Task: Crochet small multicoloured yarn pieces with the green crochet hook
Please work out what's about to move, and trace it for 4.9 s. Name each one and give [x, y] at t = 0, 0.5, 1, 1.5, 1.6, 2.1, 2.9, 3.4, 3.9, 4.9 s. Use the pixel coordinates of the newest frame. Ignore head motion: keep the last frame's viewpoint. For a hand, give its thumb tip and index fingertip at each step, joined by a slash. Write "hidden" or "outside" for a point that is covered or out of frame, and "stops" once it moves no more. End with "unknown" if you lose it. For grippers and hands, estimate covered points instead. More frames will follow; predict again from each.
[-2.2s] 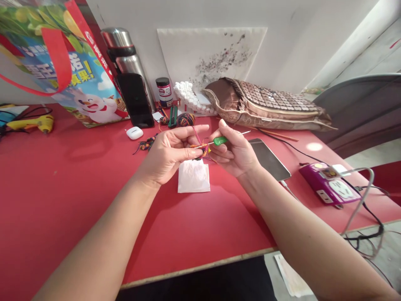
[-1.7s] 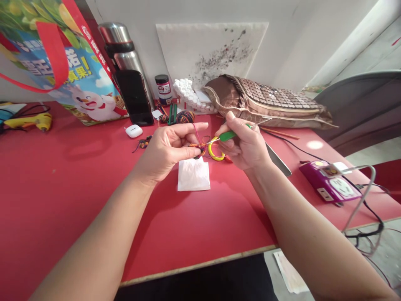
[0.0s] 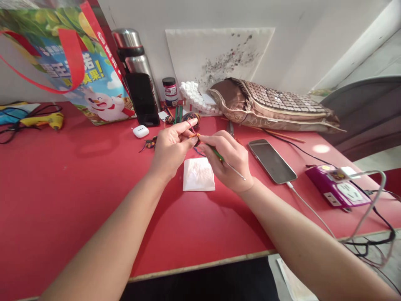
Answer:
green crochet hook: [217, 154] [228, 150] [233, 136] [231, 135] [230, 135] [224, 136] [223, 143] [224, 142] [223, 141] [228, 138]
small multicoloured crochet piece: [196, 140] [195, 142] [200, 142] [206, 139] [206, 138] [203, 139] [204, 139] [205, 143] [202, 142] [199, 138]
left hand: [204, 139]/[202, 123] [197, 141]/[203, 123] [207, 141]/[205, 125] [211, 141]/[204, 120] [210, 141]/[204, 121] [207, 136]/[201, 118] [210, 134]/[194, 111] [212, 136]/[196, 114] [207, 133]/[202, 118] [204, 133]/[196, 115]
right hand: [201, 148]/[195, 145] [207, 139]/[207, 151] [218, 122]/[217, 138] [225, 114]/[216, 131] [226, 111]/[215, 128] [213, 122]/[209, 131] [211, 130]/[205, 133] [210, 131]/[205, 136] [212, 132]/[203, 133] [216, 127]/[210, 131]

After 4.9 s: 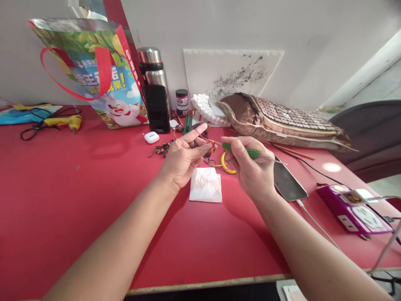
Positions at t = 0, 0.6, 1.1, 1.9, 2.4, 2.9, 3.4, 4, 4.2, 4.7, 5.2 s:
green crochet hook: [242, 150] [246, 148] [247, 148] stops
small multicoloured crochet piece: [211, 148] [206, 142] [207, 141] [207, 140] [208, 140] stops
left hand: [217, 143]/[209, 126] [214, 141]/[202, 120] [212, 140]/[202, 117] [209, 137]/[203, 118] [212, 137]/[204, 118] [212, 137]/[205, 117] [214, 138]/[204, 115] [214, 137]/[204, 115] [213, 137]/[203, 114] [217, 140]/[206, 116] [214, 139]/[204, 112]
right hand: [231, 140]/[223, 142] [235, 137]/[227, 141] [240, 137]/[229, 139] [241, 136]/[232, 137] [246, 134]/[233, 138] stops

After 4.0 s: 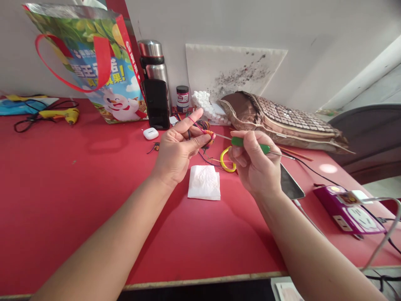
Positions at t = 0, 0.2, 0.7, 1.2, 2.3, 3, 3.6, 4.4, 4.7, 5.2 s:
left hand: [214, 135]/[205, 111] [214, 134]/[204, 110] [217, 138]/[207, 113] [214, 137]/[205, 108] [213, 136]/[204, 107] [215, 137]/[206, 107] [216, 137]/[208, 110] [219, 140]/[212, 111] [218, 139]/[211, 109] [221, 140]/[216, 116]

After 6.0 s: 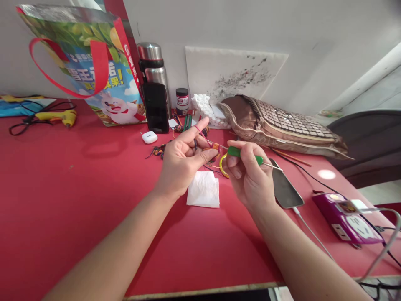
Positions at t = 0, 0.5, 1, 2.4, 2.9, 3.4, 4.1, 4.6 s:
green crochet hook: [245, 156] [246, 158] [242, 156] [251, 164] [237, 166] [235, 168] [240, 161] [233, 163]
small multicoloured crochet piece: [215, 150] [217, 154] [216, 154] [219, 164] [208, 168] [207, 172] [208, 168] [205, 166]
left hand: [222, 151]/[213, 119] [228, 157]/[216, 118] [228, 154]/[214, 113] [233, 166]/[219, 113] [206, 163]/[200, 126] [209, 164]/[208, 130] [210, 162]/[207, 137] [212, 170]/[205, 132]
right hand: [245, 141]/[232, 144] [238, 147]/[224, 155] [240, 141]/[224, 147] [240, 161]/[229, 165] [221, 163]/[217, 165] [217, 164]/[216, 172] [231, 152]/[224, 165] [228, 151]/[215, 163]

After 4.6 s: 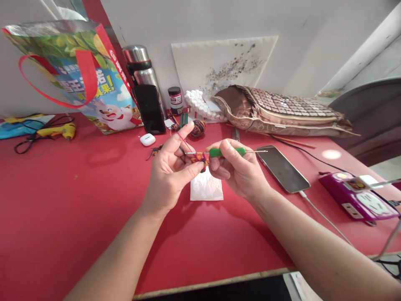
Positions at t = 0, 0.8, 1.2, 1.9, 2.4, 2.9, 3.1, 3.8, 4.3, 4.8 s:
green crochet hook: [227, 152] [225, 152] [228, 157] [228, 161] [227, 153] [227, 153] [229, 151] [223, 156] [227, 160] [232, 154]
left hand: [208, 162]/[197, 126] [206, 159]/[190, 125] [203, 160]/[189, 122] [208, 160]/[191, 123] [203, 155]/[187, 125] [203, 156]/[185, 123] [205, 156]/[186, 123] [208, 154]/[186, 122] [209, 153]/[186, 121] [200, 153]/[182, 122]
right hand: [220, 140]/[210, 155] [222, 130]/[208, 150] [219, 149]/[210, 144] [208, 157]/[202, 157] [215, 145]/[206, 154] [216, 142]/[210, 153] [218, 141]/[210, 148] [215, 150]/[209, 152] [215, 156]/[209, 157] [220, 143]/[207, 148]

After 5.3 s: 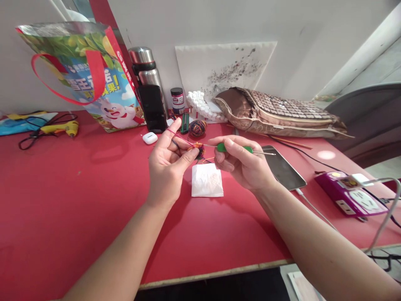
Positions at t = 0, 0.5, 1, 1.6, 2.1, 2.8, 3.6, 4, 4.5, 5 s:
green crochet hook: [234, 149] [230, 149] [229, 151] [233, 147] [234, 142] [229, 151] [224, 157] [226, 153] [224, 160] [221, 152]
small multicoloured crochet piece: [199, 150] [202, 151] [208, 152] [209, 148] [204, 143] [203, 149] [199, 152] [200, 153] [201, 153] [205, 157]
left hand: [201, 146]/[185, 120] [206, 149]/[178, 113] [214, 150]/[161, 110] [210, 148]/[191, 122] [162, 123]/[171, 143] [203, 141]/[202, 147] [213, 154]/[200, 142] [211, 153]/[200, 138] [209, 149]/[196, 134] [217, 156]/[205, 134]
right hand: [223, 138]/[211, 143] [220, 139]/[205, 142] [215, 144]/[208, 141] [221, 138]/[213, 136] [213, 137]/[206, 134] [211, 144]/[204, 143] [213, 150]/[203, 149] [218, 145]/[208, 144] [213, 153]/[204, 149] [222, 132]/[210, 146]

